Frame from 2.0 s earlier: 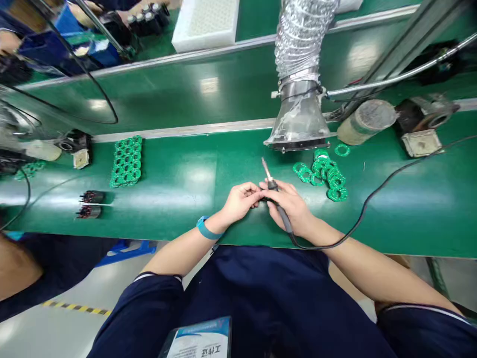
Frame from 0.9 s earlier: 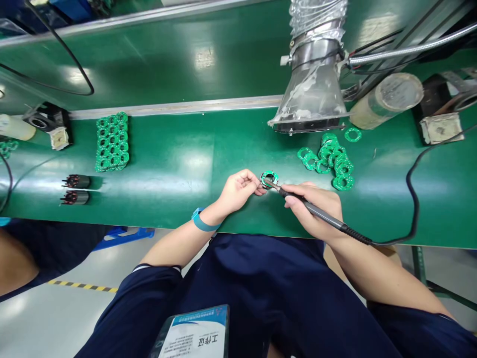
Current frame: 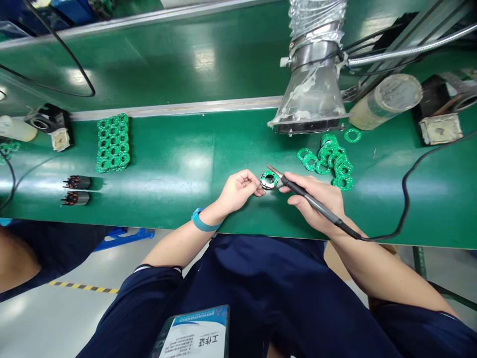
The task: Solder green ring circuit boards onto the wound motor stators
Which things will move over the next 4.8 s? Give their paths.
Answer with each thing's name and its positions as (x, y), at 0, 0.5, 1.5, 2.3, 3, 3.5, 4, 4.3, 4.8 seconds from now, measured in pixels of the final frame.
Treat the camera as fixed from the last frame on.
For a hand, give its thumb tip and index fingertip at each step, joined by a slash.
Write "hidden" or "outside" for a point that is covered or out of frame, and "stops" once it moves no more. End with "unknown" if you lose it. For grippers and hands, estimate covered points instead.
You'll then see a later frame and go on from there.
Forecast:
soldering iron: (312, 201) (284, 185) (286, 185) (287, 184) (292, 186) (287, 187) (334, 211) (368, 197) (322, 196)
motor stator with green ring attached: (269, 181) (273, 180) (276, 179) (262, 177) (188, 75) (172, 84) stops
wound motor stator: (76, 199) (76, 199) (76, 199) (76, 199) (76, 199) (76, 199) (134, 194) (224, 178) (252, 183)
green ring circuit board: hidden hidden hidden hidden hidden hidden hidden (343, 184) (305, 192)
left hand: (263, 183)/(258, 185) (264, 182)/(258, 185) (263, 195)/(266, 181) (273, 187)/(269, 173) (212, 87)/(197, 82) (91, 201)/(62, 203) (148, 186)/(139, 190) (240, 183)/(220, 164) (262, 192)/(252, 175)
right hand: (286, 200)/(283, 175) (269, 188)/(260, 172) (264, 187)/(270, 165) (267, 186)/(271, 166) (276, 181)/(274, 169) (273, 187)/(270, 170) (317, 205)/(311, 196) (340, 193)/(357, 178) (302, 199)/(306, 186)

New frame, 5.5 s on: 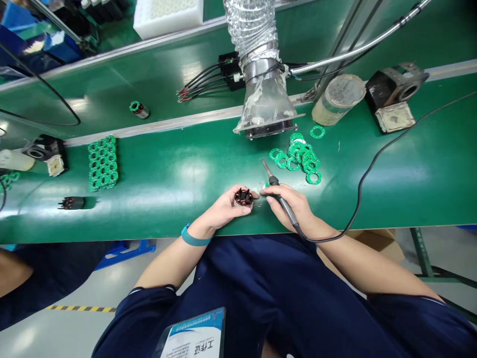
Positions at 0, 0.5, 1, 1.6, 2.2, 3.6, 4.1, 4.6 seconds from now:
soldering iron: (284, 203) (285, 202) (283, 194) (311, 215) (305, 216) (317, 208) (297, 187) (272, 192)
wound motor stator: (243, 198) (250, 205) (251, 190) (254, 189) (253, 189) (253, 189) (257, 191) (252, 192)
green ring circuit board: (265, 191) (267, 189) (267, 189) (270, 187) (270, 187) (270, 187) (273, 181) (259, 189)
left hand: (253, 210)/(249, 196) (261, 217)/(258, 199) (258, 200)/(257, 185) (258, 200)/(261, 184) (258, 199)/(260, 183) (259, 199)/(259, 184) (260, 202)/(260, 183) (264, 202)/(254, 174)
right hand: (270, 199)/(262, 192) (268, 199)/(265, 191) (274, 192)/(267, 183) (290, 209)/(287, 199) (283, 209)/(279, 199) (301, 203)/(303, 182) (276, 184)/(285, 173) (256, 199)/(253, 186)

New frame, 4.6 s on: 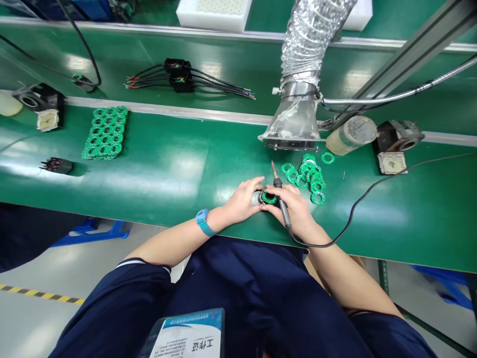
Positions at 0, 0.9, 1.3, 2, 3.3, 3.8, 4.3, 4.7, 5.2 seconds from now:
soldering iron: (282, 202) (289, 202) (290, 206) (290, 206) (311, 226) (308, 228) (300, 210) (286, 202) (283, 202)
left hand: (270, 209)/(267, 181) (269, 206)/(266, 188) (268, 206)/(266, 189) (265, 210)/(266, 183) (263, 188)/(263, 191) (266, 187)/(263, 191) (265, 188)/(263, 191) (265, 189)/(263, 191) (270, 190)/(256, 194)
right hand: (264, 205)/(265, 192) (267, 206)/(273, 187) (267, 204)/(273, 194) (267, 207)/(274, 191) (295, 221)/(290, 199) (289, 216)/(283, 203) (281, 207)/(281, 190) (269, 204)/(270, 186) (267, 204)/(270, 187)

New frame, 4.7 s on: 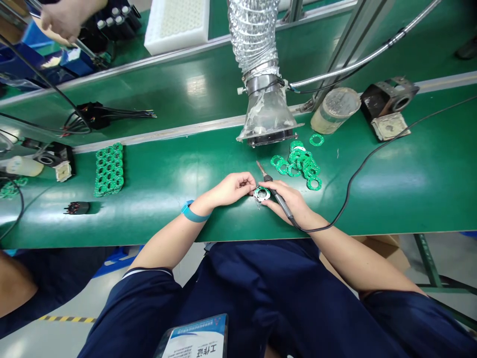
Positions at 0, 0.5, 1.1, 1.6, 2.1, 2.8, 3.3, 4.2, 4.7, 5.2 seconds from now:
soldering iron: (279, 197) (276, 197) (280, 198) (282, 203) (281, 205) (281, 209) (302, 218) (289, 204) (280, 201) (279, 202)
left hand: (255, 188)/(254, 190) (260, 188)/(248, 195) (254, 190)/(253, 193) (252, 206)/(258, 192) (257, 201)/(255, 203) (258, 197)/(254, 201) (257, 197)/(253, 201) (258, 197)/(254, 201) (257, 198)/(255, 206) (254, 199)/(252, 204)
right hand: (263, 202)/(259, 185) (261, 202)/(259, 186) (263, 203)/(261, 186) (262, 206)/(263, 189) (265, 205)/(262, 188) (266, 208)/(262, 188) (281, 212)/(273, 202) (269, 205)/(262, 187) (264, 205)/(257, 190) (261, 205)/(257, 191)

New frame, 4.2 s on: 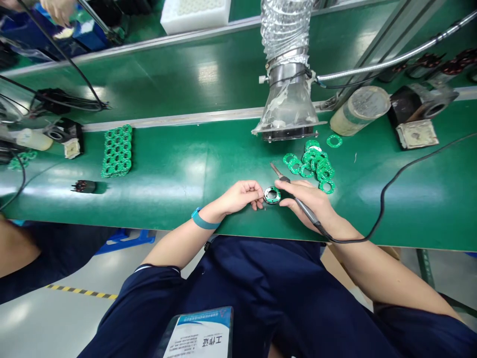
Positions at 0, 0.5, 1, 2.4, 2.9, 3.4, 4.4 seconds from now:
soldering iron: (302, 205) (291, 200) (289, 201) hidden hidden (283, 208) (313, 201)
left hand: (268, 194)/(263, 198) (267, 195)/(264, 203) (263, 196)/(260, 200) (267, 206)/(271, 205) (273, 199)/(268, 197) (271, 194)/(263, 198) (265, 186)/(261, 188)
right hand: (280, 203)/(275, 184) (273, 203)/(268, 187) (270, 203)/(268, 188) unknown

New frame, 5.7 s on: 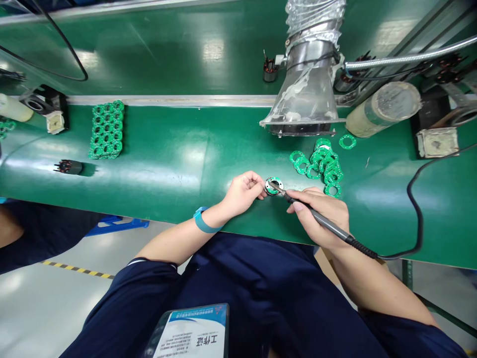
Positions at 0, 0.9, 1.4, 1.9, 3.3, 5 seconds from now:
soldering iron: (320, 218) (295, 197) (294, 194) (296, 191) (295, 193) hidden
wound motor stator: (274, 188) (271, 188) (270, 187) (267, 186) (270, 185) (118, 70)
green ring circuit board: (274, 186) (271, 186) (270, 185) (267, 185) (270, 183) (112, 63)
left hand: (267, 185)/(263, 186) (264, 186)/(263, 186) (266, 185)/(264, 193) (266, 189)/(260, 188) (271, 207)/(267, 174) (171, 80)/(161, 62)
right hand: (295, 205)/(285, 195) (276, 199)/(269, 180) (274, 194)/(270, 178) (274, 194)/(273, 177) (273, 197)/(279, 173) outside/(423, 106)

